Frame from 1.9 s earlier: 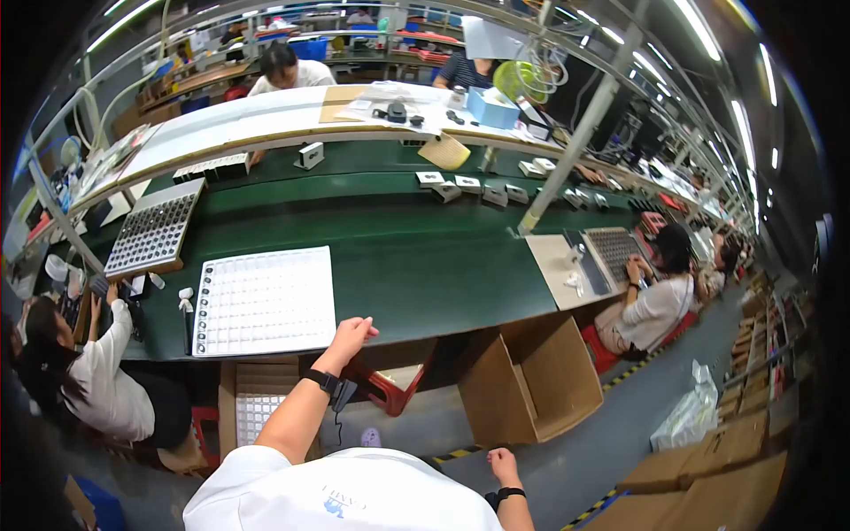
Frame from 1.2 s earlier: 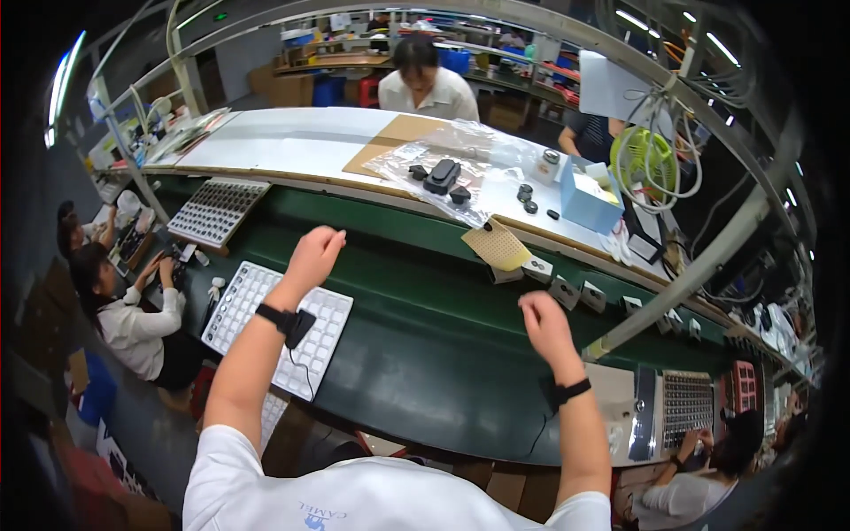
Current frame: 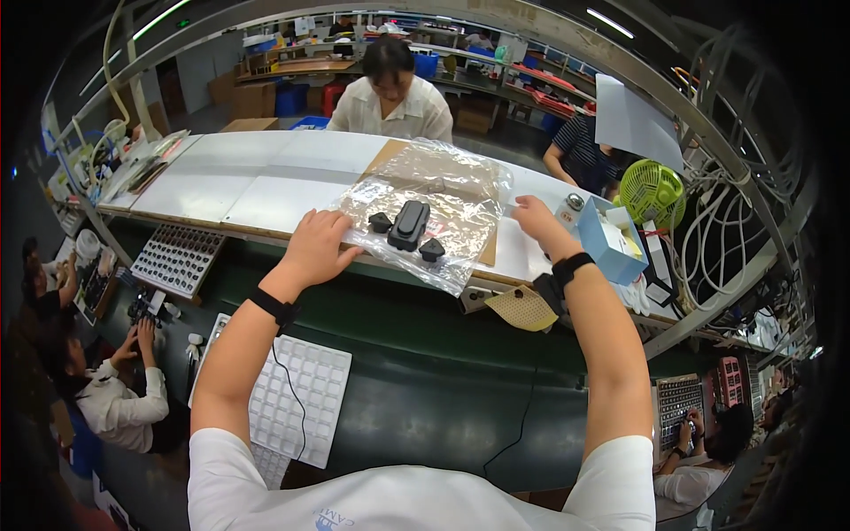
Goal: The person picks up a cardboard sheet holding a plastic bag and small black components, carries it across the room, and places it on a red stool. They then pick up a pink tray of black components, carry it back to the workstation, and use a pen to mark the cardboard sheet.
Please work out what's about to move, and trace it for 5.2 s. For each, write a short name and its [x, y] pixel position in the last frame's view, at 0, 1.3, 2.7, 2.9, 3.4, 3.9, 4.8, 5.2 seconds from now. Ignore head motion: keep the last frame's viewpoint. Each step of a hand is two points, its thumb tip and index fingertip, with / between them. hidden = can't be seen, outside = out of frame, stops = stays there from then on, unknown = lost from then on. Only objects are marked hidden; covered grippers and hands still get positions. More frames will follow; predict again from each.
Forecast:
brown cardboard sheet: [428, 202] [428, 202] [428, 202] [428, 202] [420, 212] [408, 219] [409, 234] [406, 247]
clear plastic bag: [428, 212] [420, 218] [423, 193] [422, 185] [418, 198] [405, 212] [415, 238] [416, 259]
black device with two side pieces: [408, 227] [417, 224] [418, 202] [420, 194] [418, 208] [405, 223] [423, 254] [420, 272]
left hand: [353, 252]/[349, 228] [378, 228]/[371, 202] [377, 214]/[378, 201] [384, 206]/[385, 190] [364, 230]/[365, 203] [335, 240]/[322, 218] [319, 269]/[347, 262] [325, 254]/[355, 258]
right hand: [512, 211]/[511, 204] [494, 227]/[483, 222] [478, 246]/[466, 216] [482, 231]/[470, 206] [476, 252]/[466, 233] [471, 293]/[457, 249] [503, 295]/[486, 280] [514, 305]/[502, 299]

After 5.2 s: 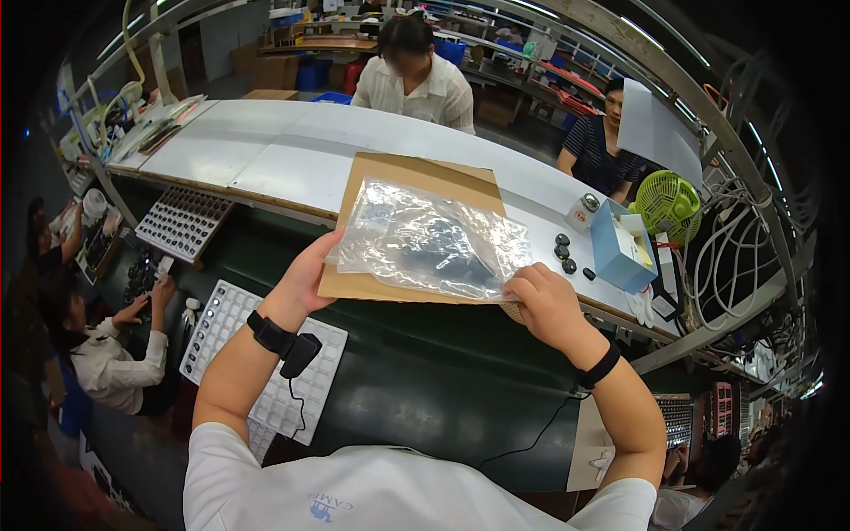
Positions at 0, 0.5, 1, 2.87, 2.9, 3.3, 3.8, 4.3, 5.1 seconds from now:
brown cardboard sheet: [420, 227] [431, 231] [435, 226] [446, 229] [448, 230] [447, 236] [441, 230] [431, 257] [432, 256]
clear plastic bag: [429, 240] [436, 234] [438, 228] [444, 224] [445, 224] [446, 231] [442, 234] [430, 261] [426, 262]
black device with two side pieces: [432, 254] [447, 240] [448, 237] [448, 232] [450, 232] [450, 239] [451, 240] [435, 269] [428, 270]
three small round black components: [564, 252] [564, 252] [564, 252] [564, 252] [564, 252] [561, 243] [554, 233] [479, 205] [480, 213]
left hand: [336, 226]/[367, 233] [359, 245]/[379, 245] [368, 236]/[386, 236] [361, 238]/[375, 233] [361, 237]/[376, 233] [364, 244]/[380, 238] [363, 247]/[380, 240] [343, 261]/[362, 251] [335, 259]/[355, 246]
right hand: [524, 300]/[512, 292] [533, 311]/[514, 274] [540, 305]/[515, 265] [579, 288]/[580, 277] [576, 279]/[580, 268] [548, 246]/[566, 243] [554, 239]/[556, 229] [483, 210]/[475, 201] [497, 212]/[481, 207]

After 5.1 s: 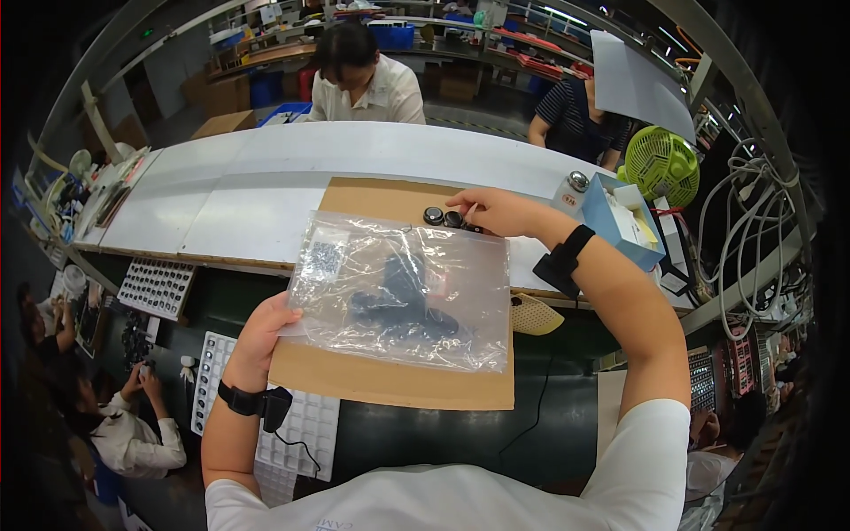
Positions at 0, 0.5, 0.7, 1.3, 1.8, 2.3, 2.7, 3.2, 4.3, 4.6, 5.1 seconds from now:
brown cardboard sheet: [404, 287] [404, 289] [409, 291] [410, 339] [394, 341] [387, 370] [400, 422] [452, 507] [487, 516] [471, 520] outside
clear plastic bag: [400, 292] [405, 294] [408, 295] [406, 339] [393, 344] [383, 376] [393, 438] [451, 528] outside outside outside
black device with two side pieces: [404, 300] [404, 301] [407, 302] [405, 345] [400, 353] [387, 384] [396, 444] [447, 527] outside outside outside
three small round black components: [452, 219] [439, 222] [441, 223] [433, 252] [430, 263] [423, 292] [443, 346] [483, 457] [519, 493] [503, 500] [483, 519]
left hand: [298, 313]/[318, 291] [299, 316]/[318, 292] [300, 320]/[319, 296] [289, 362]/[306, 327] [295, 355]/[315, 325] [280, 390]/[300, 355] [291, 430]/[305, 397] [354, 516]/[360, 488] [434, 526]/[427, 512] outside/[414, 525] outside
right hand: [471, 213]/[452, 210] [487, 211]/[468, 202] [534, 267]/[530, 273] [491, 338]/[482, 319] [493, 337]/[485, 326] [481, 327]/[477, 291] [495, 388]/[500, 342] [514, 471]/[521, 433] [536, 510]/[545, 485] unknown

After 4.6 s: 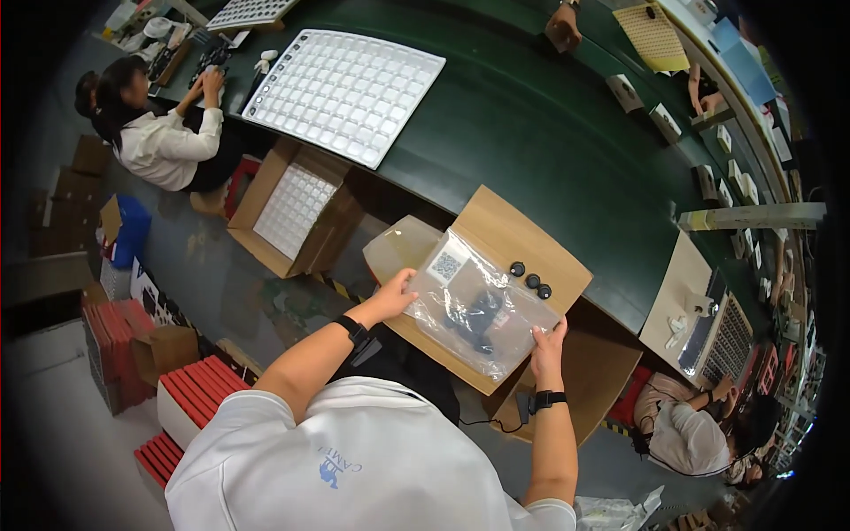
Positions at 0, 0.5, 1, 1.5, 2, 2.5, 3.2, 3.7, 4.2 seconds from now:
brown cardboard sheet: [483, 292] [460, 305] [453, 287] stops
clear plastic bag: [478, 307] [449, 319] [443, 295] [447, 286] [451, 288] [445, 284] stops
black device with two side pieces: [478, 317] [443, 330] [439, 302] [443, 292] stops
three small round black components: [533, 280] [498, 302] [486, 285] [488, 278] stops
left hand: [417, 295]/[417, 276] [389, 308]/[393, 293] [391, 279]/[395, 264] [396, 266]/[396, 250] [418, 258]/[419, 244] [343, 275]/[344, 265] [322, 316]/[321, 316] [350, 345]/[348, 350] [355, 368]/[353, 369]

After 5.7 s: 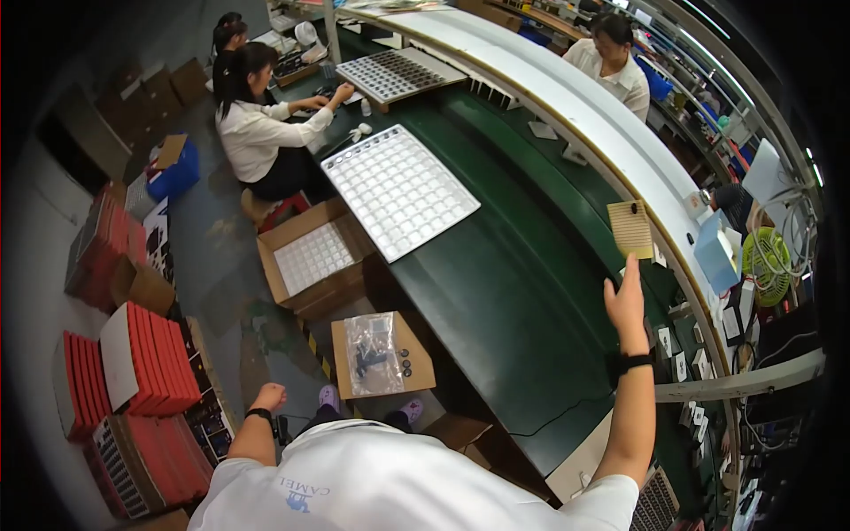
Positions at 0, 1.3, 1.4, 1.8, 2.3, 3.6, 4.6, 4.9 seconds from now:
brown cardboard sheet: [380, 356] [380, 356] [380, 356] [380, 356] [380, 356] [371, 376] [214, 352] [179, 309]
clear plastic bag: [373, 354] [373, 354] [373, 354] [373, 354] [373, 354] [360, 387] [214, 361] [181, 313]
black device with two side pieces: [371, 360] [371, 360] [371, 360] [371, 360] [371, 360] [356, 392] [214, 367] [181, 316]
three small round black components: [405, 362] [405, 362] [405, 362] [405, 362] [405, 362] [394, 375] [210, 323] [172, 277]
red plastic stool: [387, 350] [387, 350] [387, 350] [387, 350] hidden [362, 330] [184, 350] [156, 319]
left hand: [282, 388]/[284, 391] [302, 347]/[305, 349] [303, 349]/[304, 353] [297, 338]/[297, 341] [349, 304]/[347, 305] [342, 338]/[351, 349] [177, 351]/[196, 357] [149, 312]/[163, 323]
right hand: [610, 283]/[633, 255] [369, 467]/[369, 465] [370, 470]/[369, 467] [363, 466]/[364, 464] [389, 414]/[386, 414] [418, 407]/[395, 399] [246, 317]/[237, 340] [200, 266]/[197, 292]

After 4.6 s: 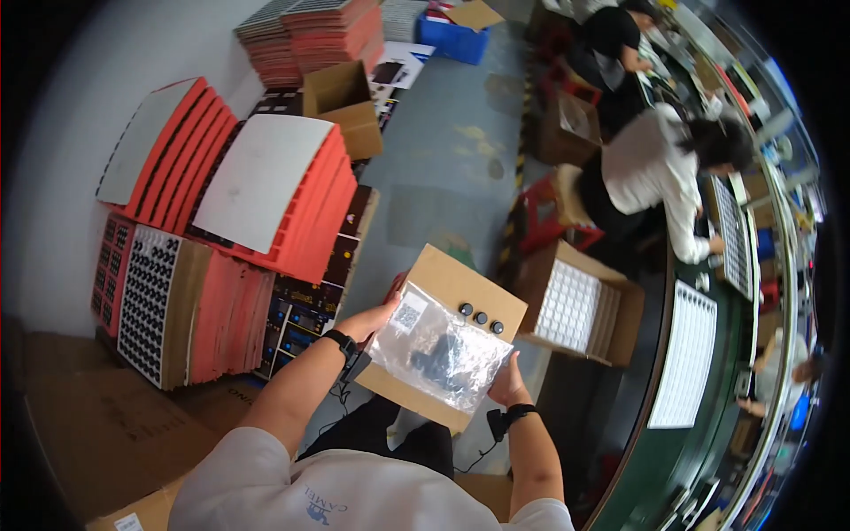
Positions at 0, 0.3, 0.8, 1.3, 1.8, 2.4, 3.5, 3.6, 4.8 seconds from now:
brown cardboard sheet: [445, 337] [437, 235] [476, 78] [509, 4] outside outside outside outside outside
clear plastic bag: [438, 349] [439, 251] [475, 93] [508, 14] outside outside outside outside outside
black device with two side pieces: [437, 361] [442, 263] [478, 101] [511, 20] outside outside outside outside outside
three small round black components: [481, 317] [474, 203] [502, 50] outside outside hidden outside outside outside
red plastic stool: [397, 291] [386, 213] [455, 87] [501, 17] outside outside outside outside outside
left hand: [398, 297]/[406, 311] [394, 205]/[390, 224] [436, 58]/[444, 79] outside/[484, 3] outside outside outside outside outside
right hand: [521, 348]/[480, 348] [519, 237]/[478, 248] [540, 80]/[509, 95] [554, 12]/[534, 24] outside outside outside outside outside

